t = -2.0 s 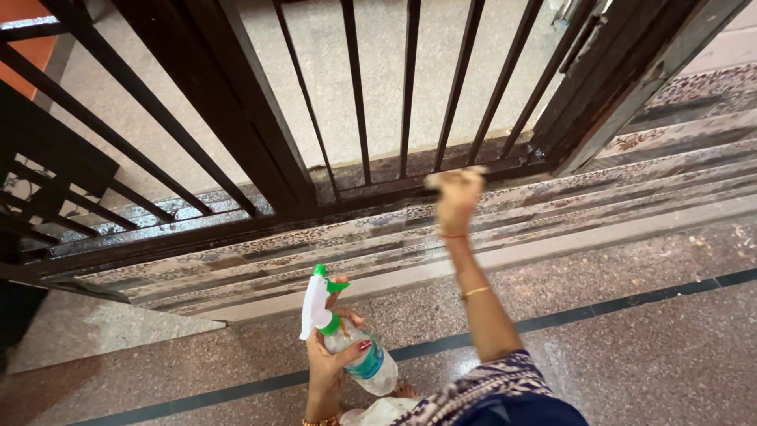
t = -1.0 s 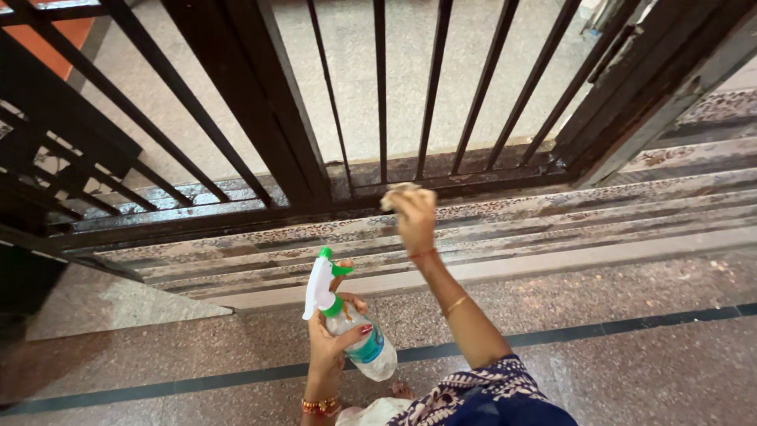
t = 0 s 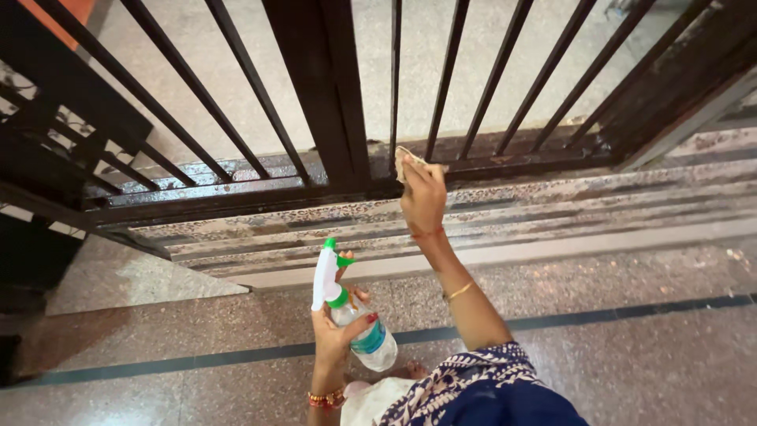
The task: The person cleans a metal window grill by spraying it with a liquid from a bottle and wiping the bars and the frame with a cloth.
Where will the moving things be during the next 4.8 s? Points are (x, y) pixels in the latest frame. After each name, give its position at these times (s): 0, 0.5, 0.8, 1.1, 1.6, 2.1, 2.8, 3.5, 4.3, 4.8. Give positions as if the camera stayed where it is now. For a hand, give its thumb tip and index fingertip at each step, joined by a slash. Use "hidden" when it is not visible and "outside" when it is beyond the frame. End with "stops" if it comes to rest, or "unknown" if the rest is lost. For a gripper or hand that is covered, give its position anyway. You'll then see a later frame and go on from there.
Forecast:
clear spray bottle with white and green trigger: (349, 314) (319, 318) (316, 314) (312, 316) (302, 312) (293, 308) (278, 303) (270, 309) (265, 315) (255, 296)
beige cleaning cloth: (408, 163) (384, 182) (380, 173) (379, 183) (395, 34) (330, 127) outside (338, 112) (314, 164) (277, 138)
left hand: (375, 317)/(346, 268) (343, 325)/(328, 271) (336, 322)/(324, 269) (330, 323)/(319, 269) (321, 320)/(309, 268) (313, 316)/(304, 265) (296, 311)/(289, 261) (288, 317)/(280, 268) (281, 322)/(277, 274) (271, 309)/(266, 265)
right hand: (408, 180)/(402, 159) (381, 201)/(384, 169) (376, 182)/(378, 148) (381, 204)/(378, 172) (387, 30)/(397, 25) (340, 144)/(327, 124) outside (334, 119)/(334, 111) (302, 156)/(310, 153) (287, 143)/(270, 124)

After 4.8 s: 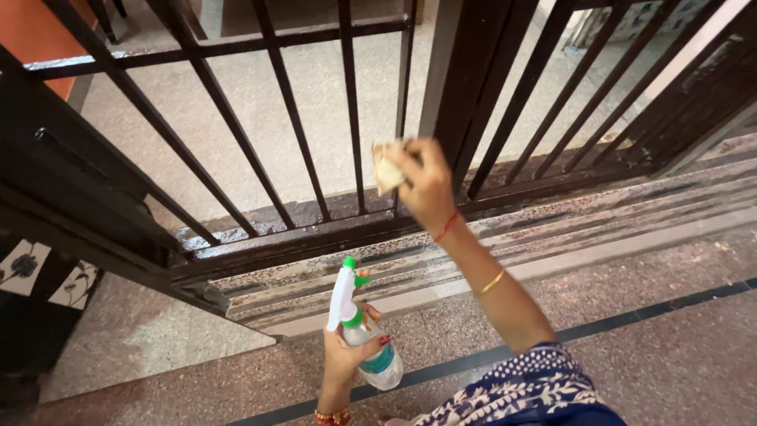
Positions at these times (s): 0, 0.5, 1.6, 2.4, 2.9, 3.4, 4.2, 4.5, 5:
clear spray bottle with white and green trigger: (360, 330) (378, 362) (382, 361) (344, 357) (334, 362) (327, 373) (305, 382) stops
beige cleaning cloth: (390, 166) (403, 178) (392, 208) (365, 216) (324, 101) (337, 210) (307, 241) (258, 159) (273, 232)
left hand: (383, 341)/(363, 297) (402, 365)/(374, 315) (408, 364)/(378, 314) (367, 364)/(343, 313) (357, 371)/(333, 320) (350, 378)/(325, 327) (331, 388)/(304, 336) stops
right hand: (396, 171)/(388, 152) (415, 186)/(401, 161) (402, 214)/(391, 198) (375, 227)/(361, 209) (336, 103)/(316, 73) (348, 210)/(331, 194) (319, 246)/(300, 232) (260, 158)/(241, 149) (277, 226)/(258, 221)

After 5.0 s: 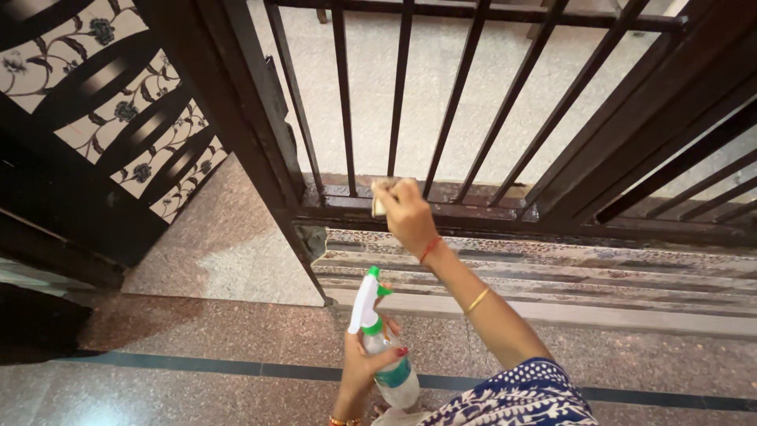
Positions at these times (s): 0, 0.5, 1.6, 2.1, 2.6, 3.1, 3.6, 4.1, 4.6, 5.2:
clear spray bottle with white and green trigger: (380, 343) (361, 325) (355, 338) (353, 338) (363, 339) (372, 338) (436, 344) (523, 338) (545, 337) (599, 305)
beige cleaning cloth: (383, 194) (337, 57) (355, 202) (468, 213) (376, 207) (479, 210) (513, 304) (561, 281) (578, 288) (584, 239)
left hand: (405, 350)/(384, 296) (387, 332)/(363, 279) (370, 347)/(357, 303) (369, 347)/(358, 302) (379, 349)/(369, 296) (387, 347)/(377, 294) (453, 356)/(446, 302) (529, 357)/(534, 299) (551, 353)/(546, 295) (617, 328)/(596, 253)
right hand: (387, 190)/(374, 181) (342, 58)/(324, 37) (353, 200)/(346, 189) (480, 216)/(473, 204) (365, 213)/(362, 198) (473, 212)/(472, 204) (522, 302)/(514, 284) (564, 296)/(562, 269) (594, 284)/(589, 278) (619, 334)/(611, 250)

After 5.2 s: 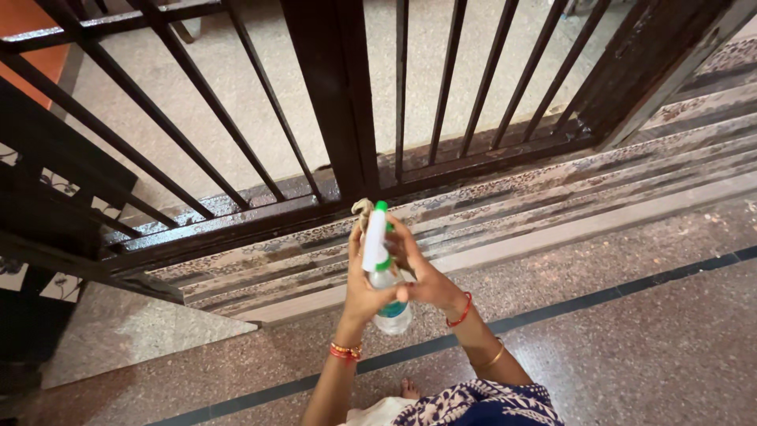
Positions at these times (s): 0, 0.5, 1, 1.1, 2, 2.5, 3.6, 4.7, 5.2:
clear spray bottle with white and green trigger: (386, 272) (409, 272) (435, 271) (437, 277) (435, 296) (435, 302) (441, 309) (450, 311) (448, 312)
beige cleaning cloth: (362, 214) (377, 222) (290, 206) (271, 177) (267, 37) (316, 165) (310, 15) outside (334, 110)
left hand: (412, 287)/(377, 224) (420, 297)/(390, 229) (319, 195)/(308, 192) (303, 161)/(300, 161) (259, 36)/(253, 38) (311, 148)/(312, 152) outside/(289, 3) (312, 22)/outside (334, 123)/(340, 96)
right hand: (393, 297)/(390, 216) (406, 266)/(403, 250) (431, 267)/(425, 229) (437, 275)/(428, 252) (433, 293)/(432, 244) (431, 300)/(425, 273) (436, 307)/(430, 290) (445, 310)/(440, 293) (445, 310)/(436, 275)

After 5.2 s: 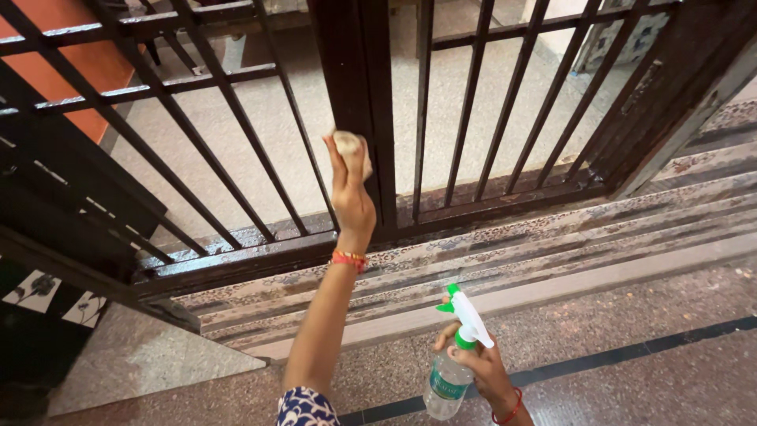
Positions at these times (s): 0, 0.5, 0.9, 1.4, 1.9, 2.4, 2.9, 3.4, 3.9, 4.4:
clear spray bottle with white and green trigger: (457, 355) (455, 356) (446, 360) (426, 370) (398, 379) (423, 376) (515, 363) (531, 338) (533, 346) (547, 353)
beige cleaning cloth: (352, 154) (368, 234) (321, 133) (371, 116) (373, 221) (378, 200) (350, 182) (347, 106) (374, 214) (408, 117)
left hand: (352, 165)/(358, 142) (365, 251)/(370, 229) (300, 153)/(297, 133) (375, 135)/(408, 111) (376, 240)/(399, 219) (362, 198)/(389, 172) (325, 149)/(332, 144) (355, 111)/(353, 98) (374, 226)/(379, 212) (420, 132)/(418, 117)
right hand: (453, 353)/(445, 316) (452, 354)/(445, 322) (442, 359)/(439, 327) (422, 370)/(421, 350) (393, 381)/(396, 356) (421, 376)/(429, 327) (511, 363)/(508, 312) (528, 337)/(515, 300) (530, 345)/(518, 305) (543, 354)/(535, 302)

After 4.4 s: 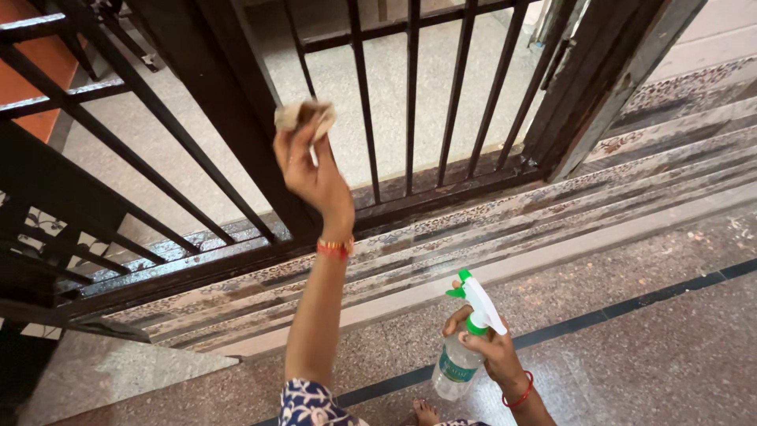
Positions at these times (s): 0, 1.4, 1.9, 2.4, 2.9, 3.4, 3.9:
clear spray bottle with white and green trigger: (466, 337) (469, 343) (473, 339) (476, 337) (479, 340) (481, 337) (487, 324)
beige cleaning cloth: (305, 118) (358, 89) (382, 200) (410, 248) (417, 206) (391, 102) (383, 107)
left hand: (322, 132)/(314, 118) (371, 112)/(372, 96) (379, 219)/(383, 207) (405, 242)/(408, 237) (405, 175)/(408, 174) (384, 87)/(374, 83) (402, 122)/(402, 111)
right hand: (461, 338)/(458, 289) (464, 343)/(452, 307) (470, 339)/(460, 293) (472, 336)/(466, 289) (476, 339)/(467, 301) (474, 336)/(469, 294) (479, 325)/(472, 295)

